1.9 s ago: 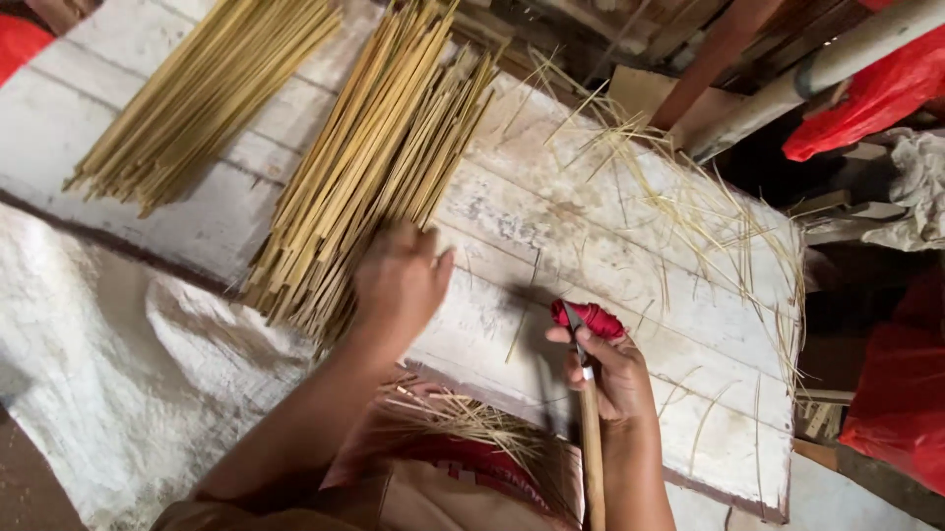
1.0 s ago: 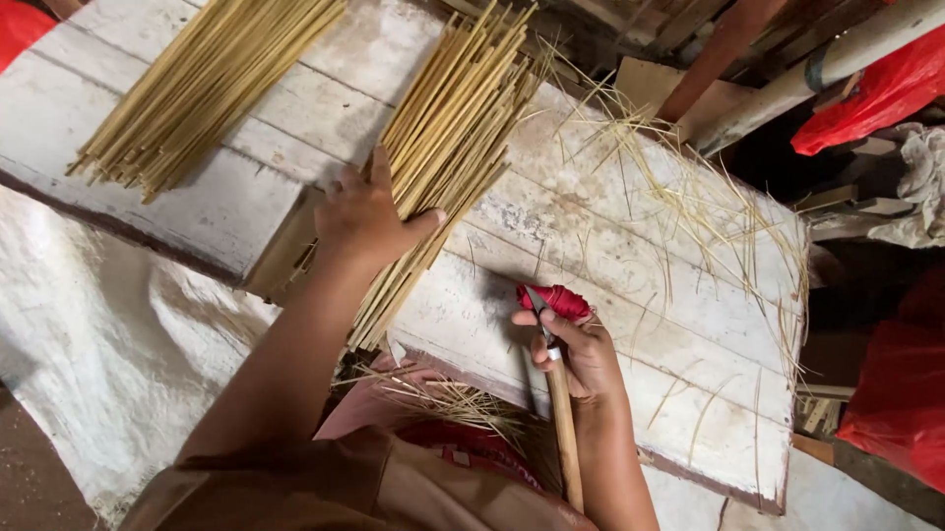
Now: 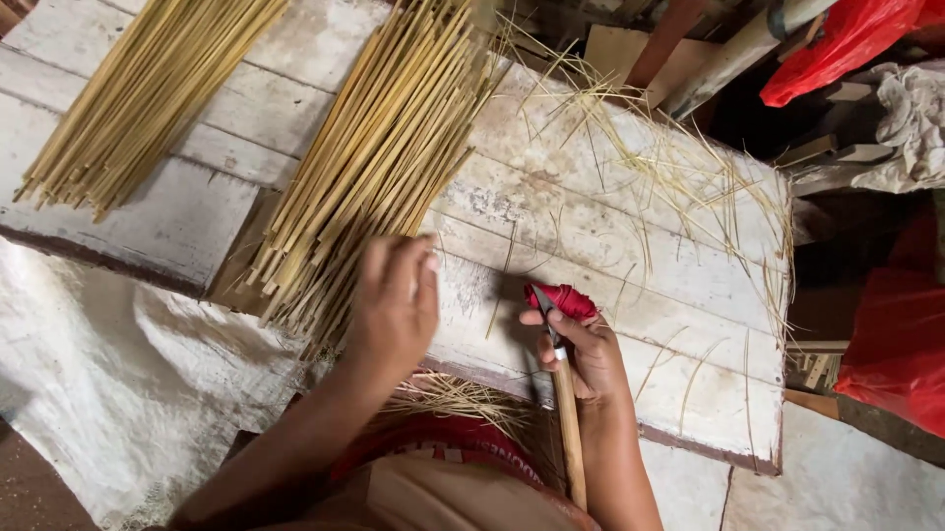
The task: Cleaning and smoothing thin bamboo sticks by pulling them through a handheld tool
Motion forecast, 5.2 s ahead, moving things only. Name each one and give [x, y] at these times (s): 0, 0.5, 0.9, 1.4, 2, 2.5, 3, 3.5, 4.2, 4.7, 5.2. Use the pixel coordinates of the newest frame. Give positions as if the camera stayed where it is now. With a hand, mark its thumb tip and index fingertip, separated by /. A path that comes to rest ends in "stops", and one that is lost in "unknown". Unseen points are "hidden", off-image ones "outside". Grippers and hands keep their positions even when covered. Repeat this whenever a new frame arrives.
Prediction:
knife with long wooden handle: [565, 395] [611, 405] [611, 403] [620, 405] [551, 424] [589, 404] [636, 355] [631, 345] [658, 350] [622, 374] [605, 385]
thin bamboo stick: hidden [578, 290] [554, 306] [565, 292] [562, 289] [553, 284] [506, 277] [520, 292] [519, 297] [513, 309] [513, 308]
left hand: [431, 259]/[436, 241] [495, 334]/[501, 327] [460, 342]/[468, 336] [481, 351]/[487, 339] [476, 351]/[488, 344] [467, 348]/[481, 328] [423, 351]/[440, 339] [424, 368]/[441, 354] [427, 365]/[430, 358] [419, 365]/[421, 355] [412, 353]/[416, 337]
right hand: [553, 319]/[542, 296] [606, 304]/[599, 282] [591, 304]/[579, 283] [615, 315]/[605, 307] [519, 352]/[511, 318] [577, 312]/[571, 275] [629, 267]/[626, 209] [628, 233]/[619, 222] [667, 238]/[652, 214] [605, 272]/[587, 251] [586, 290]/[577, 279]

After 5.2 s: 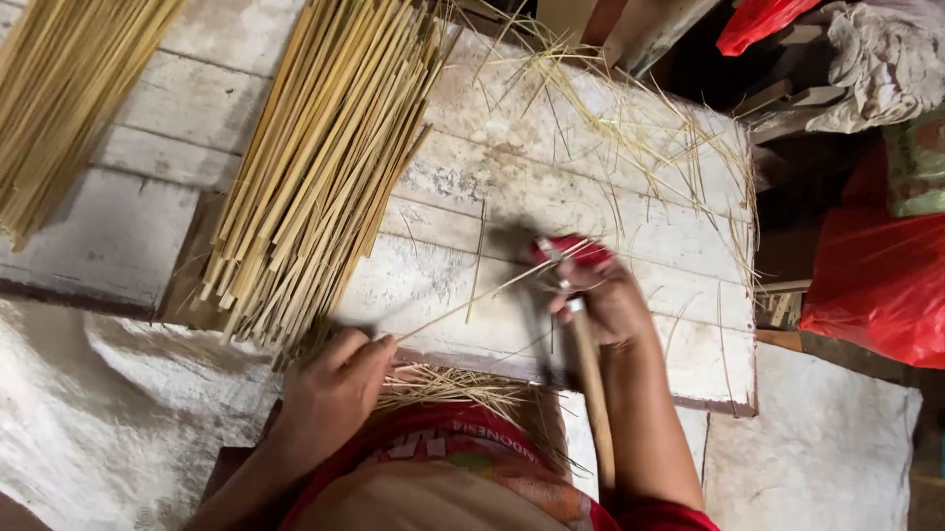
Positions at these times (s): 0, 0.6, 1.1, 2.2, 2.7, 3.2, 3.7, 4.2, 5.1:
knife with long wooden handle: [588, 361] [586, 368] [594, 380] [603, 361] [588, 363] [558, 375] [513, 402] [562, 376] [535, 389]
thin bamboo stick: [487, 295] [447, 265] [430, 253] [461, 329] [444, 337] [445, 334] [438, 344] [441, 346] [427, 337]
left hand: [389, 355]/[391, 338] [453, 283]/[460, 280] [414, 233]/[425, 228] [428, 353]/[433, 346] [429, 354]/[427, 358] [432, 355]/[444, 333] [430, 357]/[448, 349] [424, 361]/[443, 358] [436, 341]/[433, 345]
right hand: [560, 268]/[549, 257] [605, 251]/[562, 237] [639, 271]/[575, 268] [592, 255]/[581, 232] [572, 262]/[565, 257] [527, 295]/[510, 244] [473, 334]/[457, 286] [548, 267]/[525, 253] [501, 320]/[505, 341]

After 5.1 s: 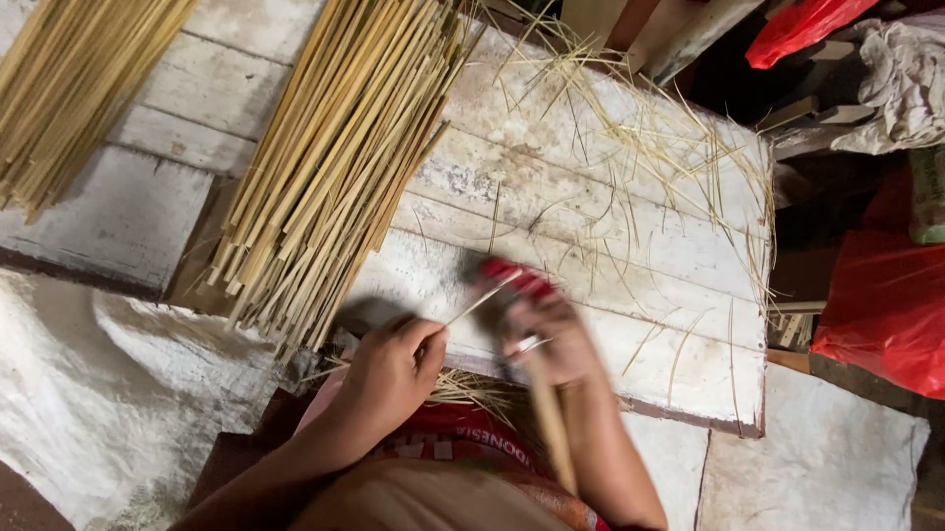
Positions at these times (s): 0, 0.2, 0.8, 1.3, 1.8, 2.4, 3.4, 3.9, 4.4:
knife with long wooden handle: [542, 392] [540, 388] [543, 393] [558, 387] [505, 396] [627, 358] [444, 281] [609, 378] [620, 400]
thin bamboo stick: [436, 332] [425, 334] [419, 347] [417, 345] [444, 319] [476, 309] hidden hidden hidden
left hand: [444, 337]/[441, 340] [443, 338]/[443, 334] [444, 342]/[445, 343] [438, 339]/[435, 348] [425, 337]/[427, 330] [365, 367]/[381, 356] [221, 178]/[158, 128] [447, 264]/[457, 298] [360, 186]/[360, 187]
right hand: [511, 320]/[514, 342] [503, 296]/[493, 293] [515, 314]/[498, 293] [540, 301]/[531, 285] [463, 328]/[452, 307] [636, 252]/[642, 240] [396, 171]/[378, 166] [611, 298]/[605, 251] [635, 314]/[621, 304]

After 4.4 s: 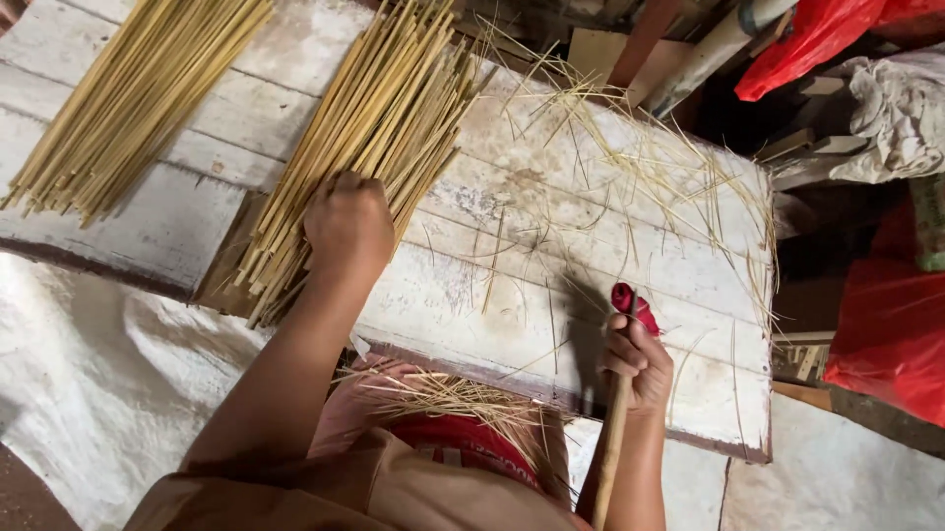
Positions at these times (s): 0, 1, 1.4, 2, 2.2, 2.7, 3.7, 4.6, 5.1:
knife with long wooden handle: [617, 410] [603, 397] [553, 409] [558, 404] [640, 386] [622, 380] [590, 390] [632, 382] [580, 399]
thin bamboo stick: hidden [552, 293] [516, 311] [485, 330] [525, 317] [525, 317] [510, 315] [463, 316] [426, 296]
left hand: [376, 202]/[376, 203] [487, 325]/[497, 318] [470, 342]/[473, 338] [444, 361]/[452, 355] [437, 370]/[446, 360] [436, 373]/[449, 361] [428, 372]/[452, 356] [429, 348]/[450, 343] [536, 299]/[528, 295]
right hand: [632, 327]/[618, 317] [601, 297]/[589, 260] [521, 320]/[513, 311] [531, 318]/[508, 286] [635, 280]/[629, 263] [607, 278]/[594, 266] [564, 301]/[559, 278] [641, 294]/[626, 266] [578, 311]/[575, 309]

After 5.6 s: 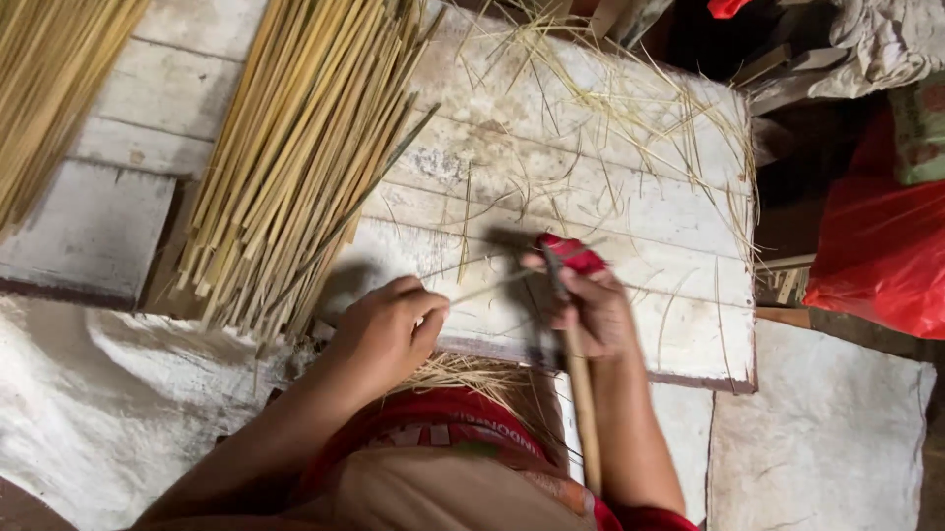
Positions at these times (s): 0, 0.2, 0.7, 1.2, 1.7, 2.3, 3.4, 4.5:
knife with long wooden handle: [579, 369] [508, 383] [521, 384] [508, 387] [592, 348] [623, 317] [578, 362] [546, 363]
thin bamboo stick: [465, 298] [447, 299] [483, 296] [479, 290] [489, 290] [494, 274] [495, 287] [436, 324]
left hand: [443, 313]/[437, 320] [444, 314]/[441, 315] [439, 329]/[442, 328] [427, 332]/[437, 330] [418, 349]/[424, 341] [393, 351]/[407, 347] [381, 361]/[392, 355] [420, 341]/[423, 353]
right hand: [563, 277]/[548, 252] [468, 307]/[453, 290] [484, 312]/[482, 308] [461, 323]/[453, 318] [574, 257]/[568, 234] [627, 209]/[615, 196] [545, 269]/[534, 255] [516, 279]/[502, 259]

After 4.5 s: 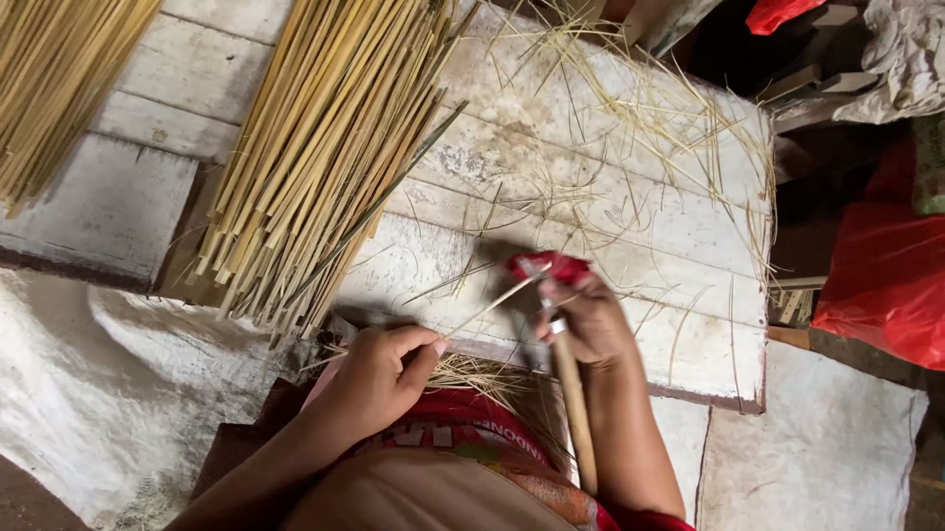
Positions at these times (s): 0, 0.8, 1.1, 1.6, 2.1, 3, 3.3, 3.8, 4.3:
knife with long wooden handle: [569, 376] [576, 375] [609, 374] [555, 390] [621, 367] [376, 208] [380, 204] [451, 263] [576, 339]
thin bamboo stick: [458, 329] [441, 331] [490, 309] [490, 302] hidden hidden hidden [103, 111] [103, 111]
left hand: [445, 346]/[445, 358] [435, 340]/[430, 348] [405, 363]/[413, 354] [421, 350]/[422, 342] [396, 356]/[415, 339] [103, 143]/[103, 145] [72, 109]/[77, 116] [175, 13]/outside [379, 208]/[373, 211]
right hand: [543, 289]/[529, 268] [555, 285]/[566, 294] [601, 285]/[584, 250] [523, 309]/[501, 283] [622, 274]/[618, 246] [209, 38]/[177, 9] [273, 82]/[245, 53] [405, 161]/[379, 123] [572, 253]/[554, 234]

